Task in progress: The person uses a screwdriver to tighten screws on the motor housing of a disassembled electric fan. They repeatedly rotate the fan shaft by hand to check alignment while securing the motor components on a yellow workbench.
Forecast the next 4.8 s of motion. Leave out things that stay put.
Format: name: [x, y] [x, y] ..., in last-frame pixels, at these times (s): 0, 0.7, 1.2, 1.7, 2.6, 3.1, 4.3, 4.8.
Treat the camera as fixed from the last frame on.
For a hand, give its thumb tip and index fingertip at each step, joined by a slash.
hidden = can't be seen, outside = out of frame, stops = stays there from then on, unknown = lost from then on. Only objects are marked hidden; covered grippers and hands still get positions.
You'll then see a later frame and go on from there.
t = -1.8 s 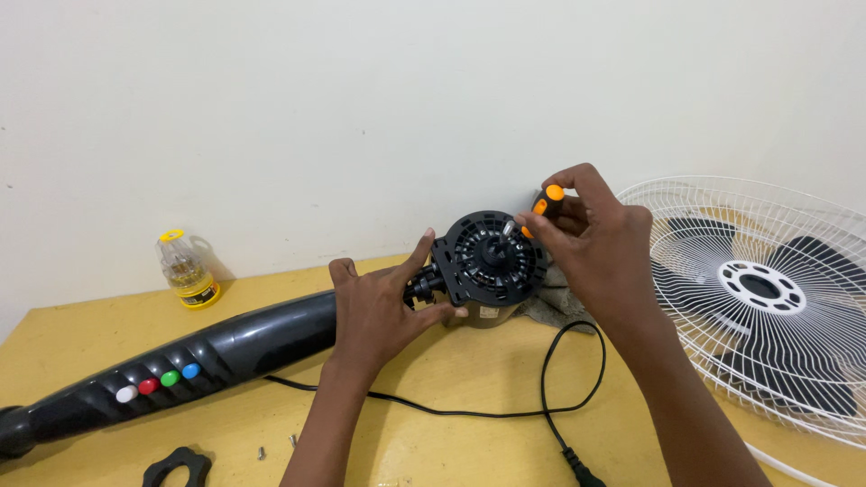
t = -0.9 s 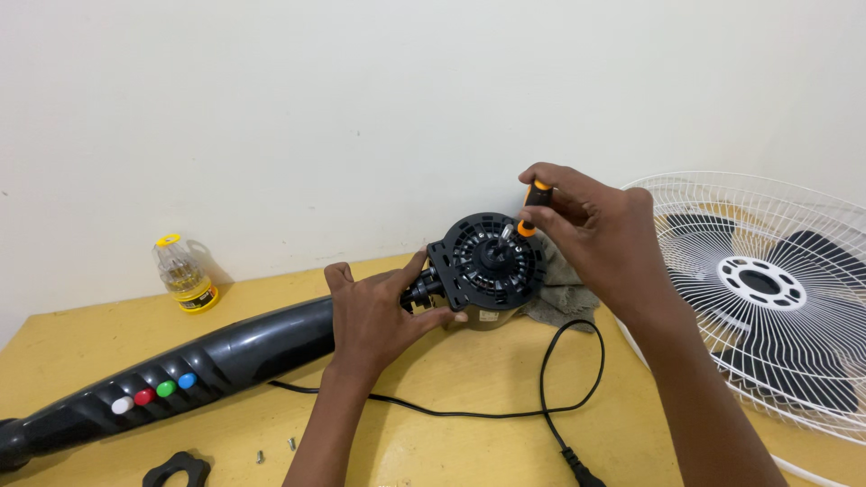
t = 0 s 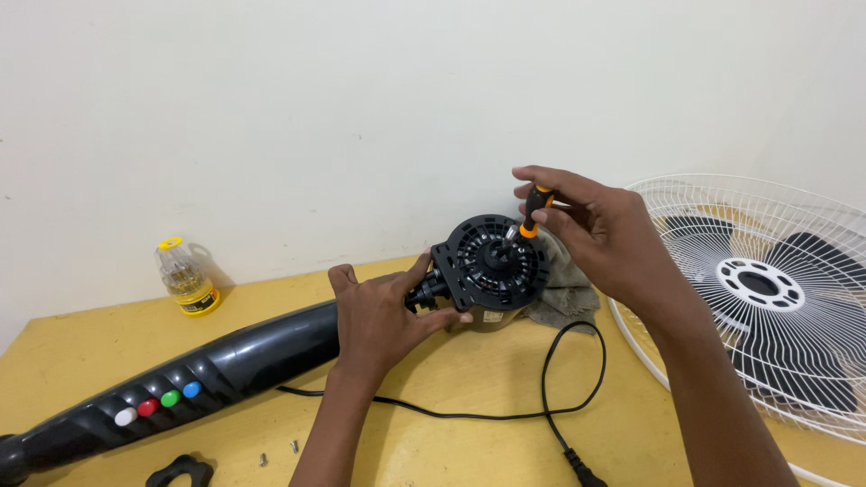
right hand: [536, 219]/[519, 174] [522, 208]/[531, 170] [537, 214]/[533, 176] [516, 207]/[532, 166] [523, 207]/[541, 169] [537, 213]/[537, 183] [527, 204]/[551, 180] [539, 217]/[532, 178]

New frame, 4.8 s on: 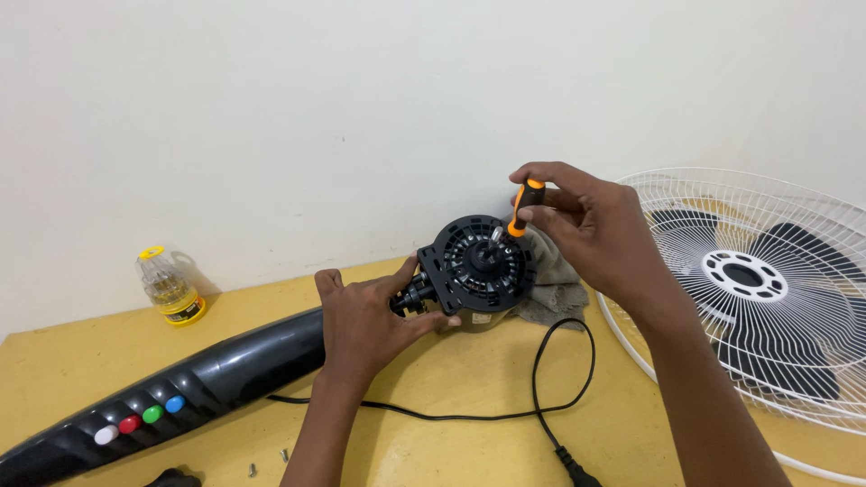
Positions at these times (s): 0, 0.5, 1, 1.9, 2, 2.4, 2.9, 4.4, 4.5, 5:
right hand: [523, 216]/[515, 177] [508, 209]/[515, 154] [515, 203]/[526, 172] [512, 213]/[529, 183] [506, 213]/[532, 188] [516, 216]/[501, 167] [515, 199]/[541, 157] [515, 207]/[521, 175] [519, 200]/[536, 169] [533, 213]/[511, 165]

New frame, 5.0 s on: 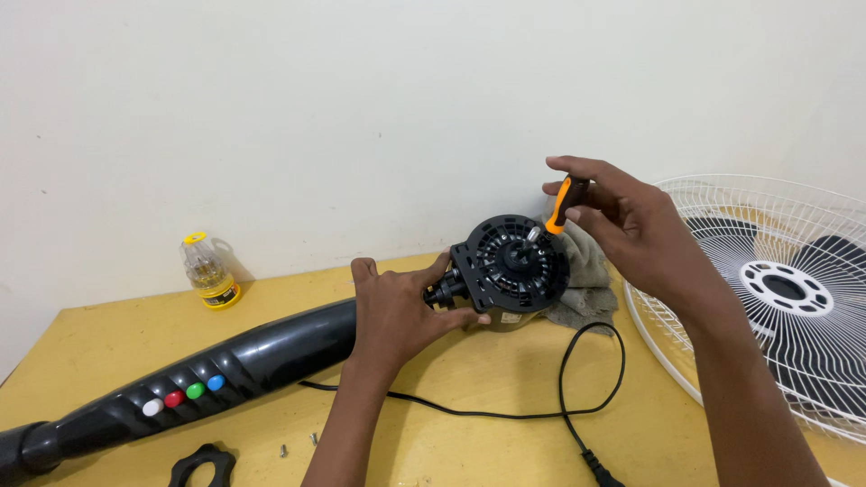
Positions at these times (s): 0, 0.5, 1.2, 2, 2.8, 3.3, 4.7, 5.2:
orange and black screwdriver: [564, 206] [564, 207] [540, 214] [555, 204] [645, 212] [571, 289] [453, 359] [453, 359]
black fan stand with motor: [288, 349] [288, 346] [289, 348] [288, 348] [288, 347] [283, 343] [270, 354] [253, 362]
small silver screw: [283, 450] [283, 450] [283, 450] [283, 450] [283, 450] [283, 450] [283, 450] [416, 328]
left hand: [489, 329]/[447, 257] [490, 323]/[444, 258] [490, 329]/[447, 258] [491, 328]/[449, 255] [487, 324]/[446, 255] [465, 313]/[429, 239] [350, 351]/[336, 298] [357, 349]/[340, 302]
right hand: [569, 212]/[549, 163] [559, 216]/[563, 182] [540, 226]/[531, 184] [542, 203]/[554, 176] [641, 174]/[627, 141] [539, 232]/[522, 245] [351, 441]/[342, 423] [292, 477]/[289, 472]

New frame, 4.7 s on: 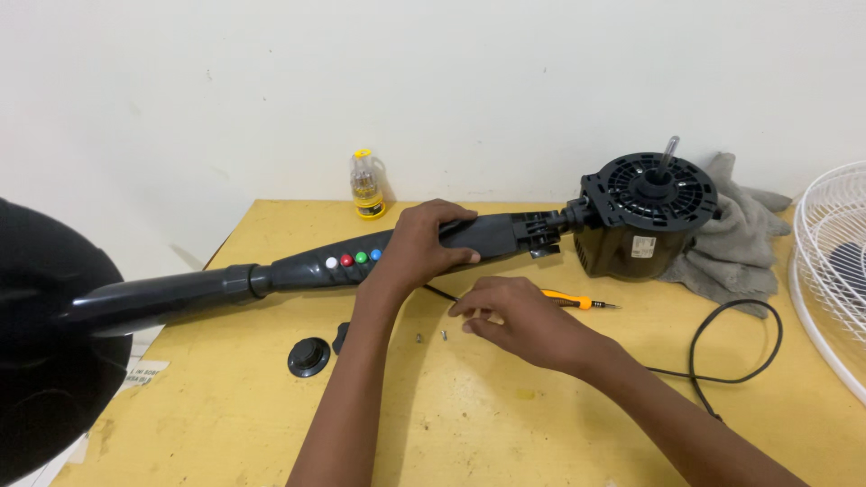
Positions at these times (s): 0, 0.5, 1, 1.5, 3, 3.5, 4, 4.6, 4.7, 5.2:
small silver screw: [418, 337] [546, 251] [703, 146] [664, 178] [617, 206] hidden hidden hidden hidden hidden
left hand: [476, 260]/[471, 214] [482, 260]/[473, 218] [573, 251]/[535, 183] [589, 273]/[572, 188] [590, 275]/[586, 195] [583, 272]/[586, 193] [584, 268]/[582, 193] [595, 264]/[579, 183] [596, 267]/[577, 176] [524, 254]/[519, 229]
right hand: [469, 329]/[462, 316] [421, 344]/[418, 340] [700, 148]/[693, 147] [673, 176]/[664, 186] [631, 202]/[623, 201] [626, 213]/[623, 211] [616, 216]/[620, 213] [684, 155]/[675, 152] [674, 177]/[666, 159] [679, 188]/[641, 177]

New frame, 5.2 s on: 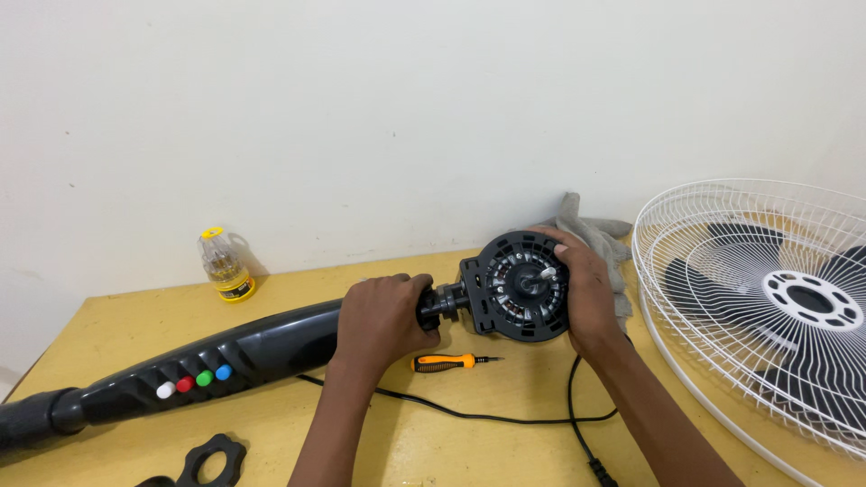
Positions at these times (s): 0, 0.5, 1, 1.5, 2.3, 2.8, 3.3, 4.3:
orange and black screwdriver: [452, 361] [452, 361] [452, 361] [452, 361] [539, 270] [520, 243] stops
left hand: [427, 328]/[418, 302] [427, 330]/[421, 293] [510, 349]/[464, 240] [490, 332]/[458, 243] stops
right hand: [562, 248]/[526, 236] [560, 251]/[531, 238] [563, 243]/[532, 233] [484, 395]/[478, 388] [528, 301]/[536, 274] [517, 256]/[515, 206] [518, 258]/[514, 208] [500, 259]/[512, 199]

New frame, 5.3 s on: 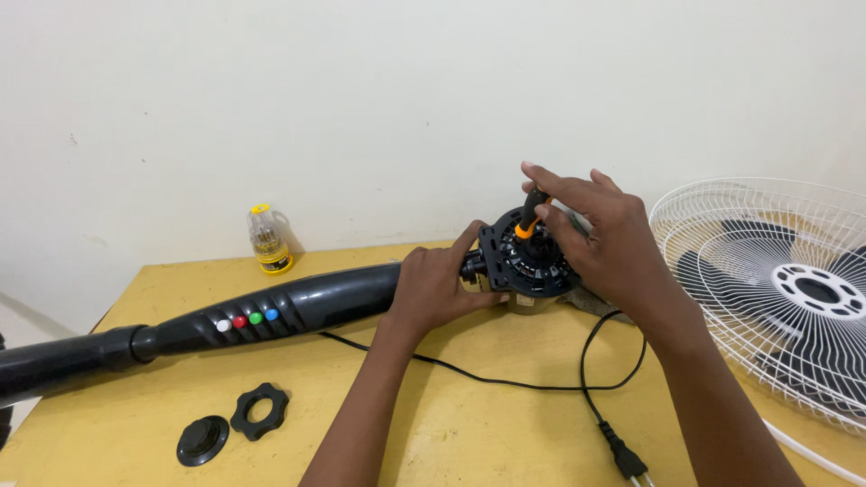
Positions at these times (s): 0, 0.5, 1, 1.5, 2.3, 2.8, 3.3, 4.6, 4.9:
orange and black screwdriver: [530, 216] [531, 215] [526, 216] [526, 216] [528, 216] [536, 213] [529, 213] [532, 210] [630, 188]
right hand: [534, 217]/[526, 173] [528, 215]/[524, 176] [532, 214]/[521, 167] [532, 217]/[521, 176] [526, 215]/[521, 187] [522, 216]/[534, 178] [514, 219]/[527, 183] [523, 218]/[526, 172] [613, 174]/[608, 137]

